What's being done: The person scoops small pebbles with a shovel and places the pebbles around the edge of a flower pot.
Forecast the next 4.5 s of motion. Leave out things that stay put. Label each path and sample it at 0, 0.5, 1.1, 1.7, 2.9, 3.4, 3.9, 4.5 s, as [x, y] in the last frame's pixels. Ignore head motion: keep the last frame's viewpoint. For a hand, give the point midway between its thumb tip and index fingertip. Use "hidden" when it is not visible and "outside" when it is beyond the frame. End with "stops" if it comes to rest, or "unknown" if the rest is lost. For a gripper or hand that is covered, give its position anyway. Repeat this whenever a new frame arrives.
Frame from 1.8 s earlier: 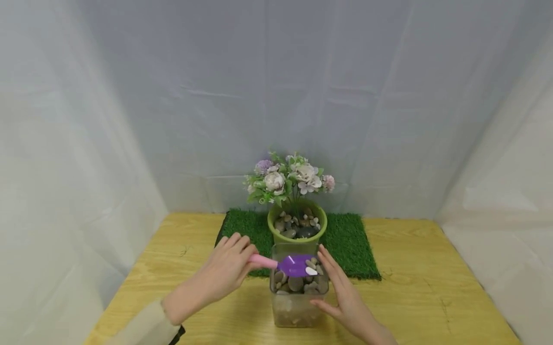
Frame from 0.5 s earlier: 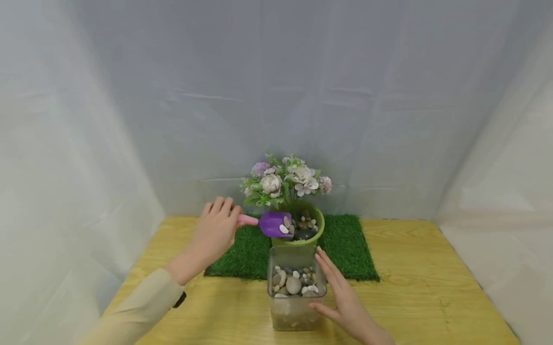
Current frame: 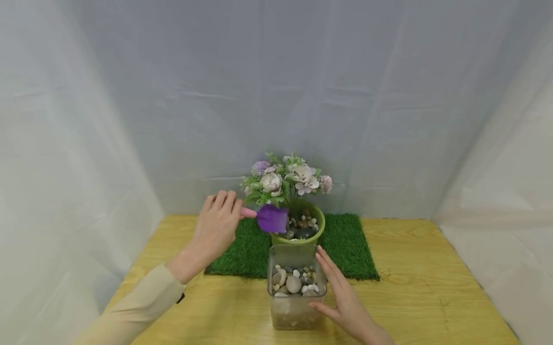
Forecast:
purple toy shovel with pink handle: [265, 218] [267, 235] [287, 264] [287, 267] [287, 269] [287, 266] [289, 268] [291, 268]
left hand: [230, 210] [230, 230] [263, 252] [268, 252] [260, 252] [265, 248] stops

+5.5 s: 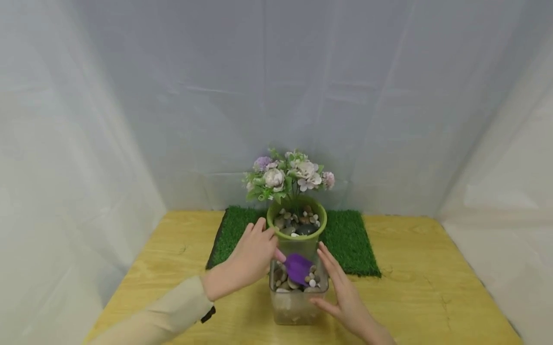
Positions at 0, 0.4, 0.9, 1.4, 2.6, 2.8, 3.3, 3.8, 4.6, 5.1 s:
purple toy shovel with pink handle: [292, 265] [293, 265] [290, 266] [285, 265] [251, 223] [255, 218] [260, 210] [258, 212] [285, 256] [293, 270]
small bunch of white, beige and gray round pebbles: [312, 277] [314, 273] [315, 271] [315, 265] [277, 219] [279, 216] [279, 214] hidden hidden hidden
left hand: [261, 247] [265, 249] [265, 254] [256, 259] [224, 221] [228, 213] [230, 205] [229, 207] [256, 243] [270, 251]

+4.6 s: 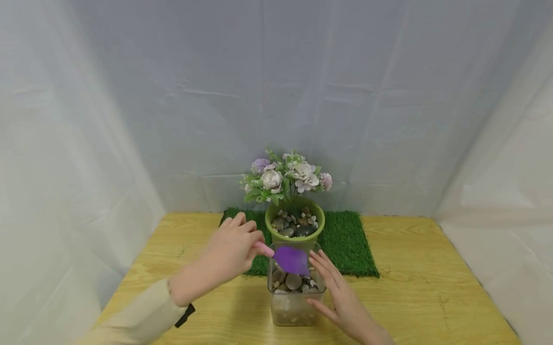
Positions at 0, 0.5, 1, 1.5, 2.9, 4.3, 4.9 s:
purple toy shovel with pink handle: [283, 257] [291, 271] [294, 263] [298, 264] [292, 266] [285, 271] [266, 230]
small gray pebble: hidden hidden hidden hidden hidden [317, 273] [293, 228]
left hand: [254, 244] [268, 252] [278, 250] [282, 249] [268, 251] [257, 263] [237, 228]

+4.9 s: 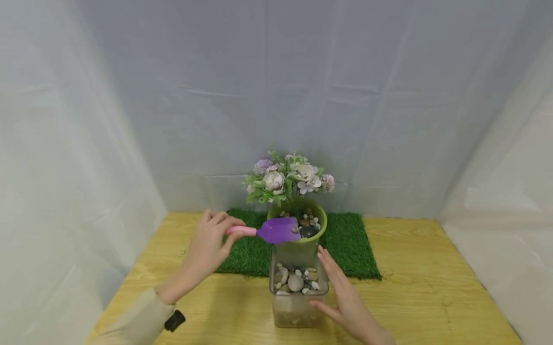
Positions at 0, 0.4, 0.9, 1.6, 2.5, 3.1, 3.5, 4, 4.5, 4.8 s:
purple toy shovel with pink handle: [268, 231] [271, 220] [270, 215] [280, 255] [292, 267] [295, 266] [294, 267] [295, 267] [291, 267] [287, 268]
left hand: [239, 228] [246, 211] [243, 210] [253, 244] [271, 247] [274, 245] [269, 248] [266, 252] [264, 257] [257, 261]

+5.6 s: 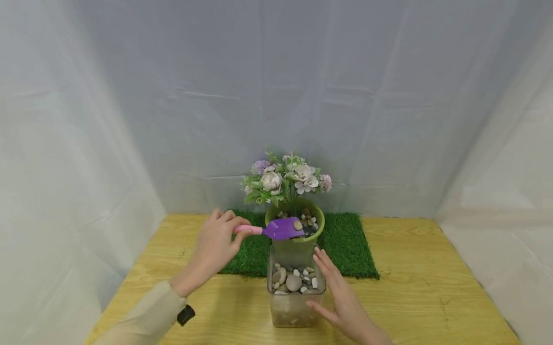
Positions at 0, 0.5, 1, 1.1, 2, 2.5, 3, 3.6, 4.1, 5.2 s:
purple toy shovel with pink handle: [272, 230] [290, 214] [289, 211] [286, 213] [286, 265] [296, 268] [297, 272] [295, 272] [292, 269] [288, 272]
flat tan pebble: [298, 225] [304, 213] hidden hidden hidden hidden hidden hidden hidden hidden
left hand: [244, 227] [268, 209] [263, 205] [261, 208] [263, 249] [276, 257] [277, 265] [275, 261] [264, 258] [260, 262]

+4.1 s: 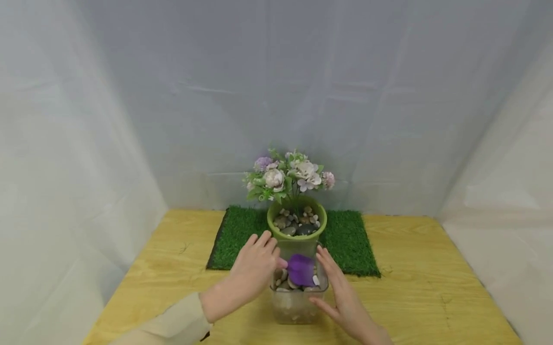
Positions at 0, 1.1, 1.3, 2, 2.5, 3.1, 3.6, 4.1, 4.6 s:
purple toy shovel with pink handle: [295, 267] [290, 270] [288, 269] [267, 242] [276, 218] [274, 216] [256, 226] [226, 238] [207, 254]
small white oblong pebble: [316, 280] [320, 279] [320, 274] [297, 244] [295, 223] [299, 224] hidden hidden hidden
left hand: [266, 256] [262, 260] [261, 261] [240, 239] [250, 214] [248, 214] [229, 232] [205, 245] [186, 264]

